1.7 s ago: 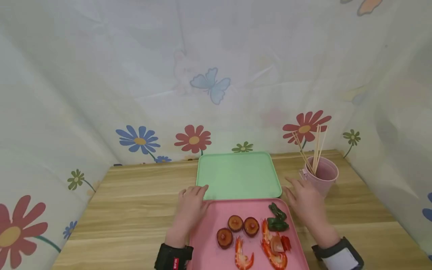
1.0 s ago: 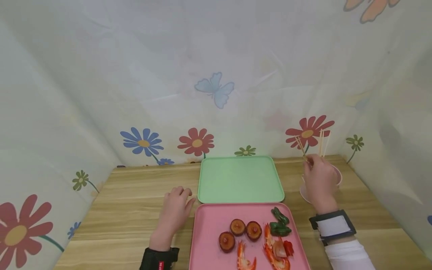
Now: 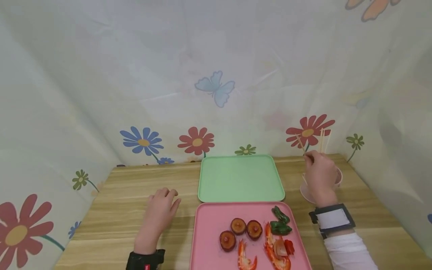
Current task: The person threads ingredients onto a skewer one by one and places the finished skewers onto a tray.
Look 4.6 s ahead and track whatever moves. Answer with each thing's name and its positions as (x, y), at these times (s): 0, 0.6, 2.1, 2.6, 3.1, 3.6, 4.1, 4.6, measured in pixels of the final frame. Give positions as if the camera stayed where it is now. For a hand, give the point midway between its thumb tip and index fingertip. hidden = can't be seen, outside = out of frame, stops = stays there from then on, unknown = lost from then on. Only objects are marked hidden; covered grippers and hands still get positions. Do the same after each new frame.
wooden skewer: (305, 153) (309, 147) (263, 183) (266, 181) (268, 176) (261, 181) (258, 177) (271, 179)
left hand: (183, 195) (198, 182) (257, 181) (264, 185) (269, 184) (265, 180) (263, 177) (278, 192)
right hand: (306, 154) (308, 146) (284, 169) (282, 171) (277, 176) (277, 188) (279, 198) (290, 194)

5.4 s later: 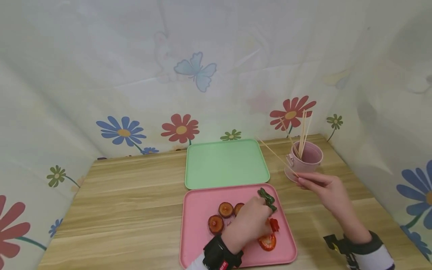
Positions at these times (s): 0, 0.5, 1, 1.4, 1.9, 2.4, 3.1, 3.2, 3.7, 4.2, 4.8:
wooden skewer: (278, 157) (287, 154) (285, 155) (284, 155) (284, 155) (284, 156) (281, 153) (279, 155) (269, 155) (254, 162) (247, 167)
small pale orange food slice: hidden hidden hidden hidden hidden hidden (260, 190) (258, 186) (232, 167) (214, 157) (213, 153)
left hand: (269, 221) (271, 218) (273, 217) (272, 216) (272, 217) (272, 215) (261, 186) (258, 183) (233, 162) (214, 155) (213, 154)
right hand: (300, 176) (308, 173) (306, 175) (306, 175) (306, 175) (307, 176) (302, 173) (300, 172) (288, 169) (280, 172) (281, 178)

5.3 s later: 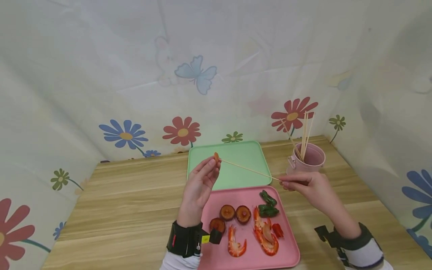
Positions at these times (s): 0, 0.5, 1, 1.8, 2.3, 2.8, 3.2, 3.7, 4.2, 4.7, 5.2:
wooden skewer: (250, 170) (250, 170) (250, 171) (245, 170) (243, 169) (241, 168) (241, 168) (240, 167) (257, 163) (268, 160) (277, 165)
small pale orange food slice: (217, 157) (216, 156) (219, 158) (230, 163) (247, 170) (258, 177) (265, 181) (267, 182) (278, 178) (293, 181) (300, 184)
left hand: (217, 158) (217, 158) (219, 159) (230, 163) (246, 170) (258, 176) (264, 180) (265, 181) (267, 184) (283, 215) (283, 224)
right hand: (283, 180) (283, 181) (283, 181) (276, 182) (275, 183) (274, 183) (274, 184) (274, 184) (285, 179) (301, 181) (307, 184)

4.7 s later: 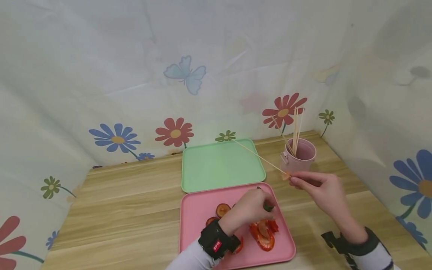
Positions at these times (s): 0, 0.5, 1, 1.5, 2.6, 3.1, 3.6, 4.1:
wooden skewer: (261, 157) (269, 161) (267, 161) (266, 161) (252, 153) (244, 154) (237, 160) (237, 162)
small pale orange food slice: (286, 176) (292, 179) (290, 178) (290, 178) (277, 171) (269, 169) (264, 171) (264, 173)
square red pepper piece: (273, 226) (273, 226) (275, 227) (278, 225) (241, 177) (217, 161) (195, 148) (196, 150)
left hand: (277, 211) (278, 219) (275, 225) (279, 225) (245, 177) (219, 161) (195, 148) (195, 149)
right hand: (292, 176) (298, 178) (297, 178) (297, 178) (284, 170) (276, 168) (271, 170) (272, 172)

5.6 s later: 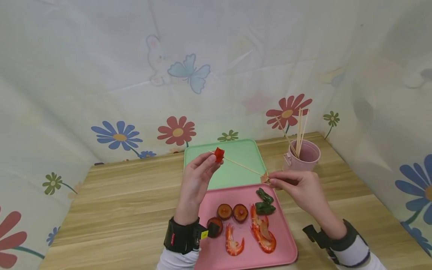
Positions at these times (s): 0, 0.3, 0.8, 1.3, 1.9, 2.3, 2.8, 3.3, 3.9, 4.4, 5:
wooden skewer: (240, 165) (239, 166) (236, 165) (234, 164) (235, 163) (237, 161) (256, 153) (274, 145) (272, 146) (272, 146) (271, 141)
small pale orange food slice: (264, 178) (263, 178) (260, 179) (260, 181) (261, 179) (261, 178) (280, 170) (295, 162) (293, 163) (294, 163) (291, 156)
square red pepper piece: (219, 155) (220, 157) (246, 168) (256, 175) (253, 172) (254, 170) (272, 162) (288, 155) (287, 156) (286, 156) (284, 150)
red slice with pale underside: (265, 232) (265, 232) (265, 232) (265, 232) (265, 232) (265, 232) (265, 232) (265, 232) (267, 235) (268, 234) (263, 197)
left hand: (217, 155) (220, 158) (244, 167) (254, 172) (251, 170) (251, 169) (269, 204) (272, 227) (271, 231) (271, 230) (263, 196)
right hand: (273, 177) (271, 179) (269, 179) (269, 180) (270, 180) (271, 178) (288, 170) (302, 165) (301, 165) (301, 165) (299, 160)

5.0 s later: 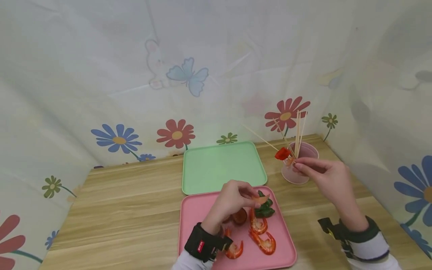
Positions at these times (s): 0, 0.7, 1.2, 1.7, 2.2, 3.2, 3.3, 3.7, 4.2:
wooden skewer: (269, 144) (254, 153) (246, 164) (242, 168) (243, 168) (240, 169) stops
small pale orange food slice: (290, 160) (279, 165) (274, 176) (271, 179) (270, 179) (267, 182) stops
square red pepper piece: (282, 154) (271, 161) (266, 171) (262, 174) (261, 174) (257, 177) stops
red slice with pale underside: (261, 200) (224, 159) (205, 150) (207, 150) (208, 151) (230, 160) (232, 161) (241, 164) (243, 166)
left hand: (262, 199) (223, 164) (205, 156) (206, 155) (208, 155) (228, 164) (231, 166) (240, 169) (242, 170)
right hand: (297, 164) (288, 168) (283, 176) (279, 178) (279, 179) (275, 182) stops

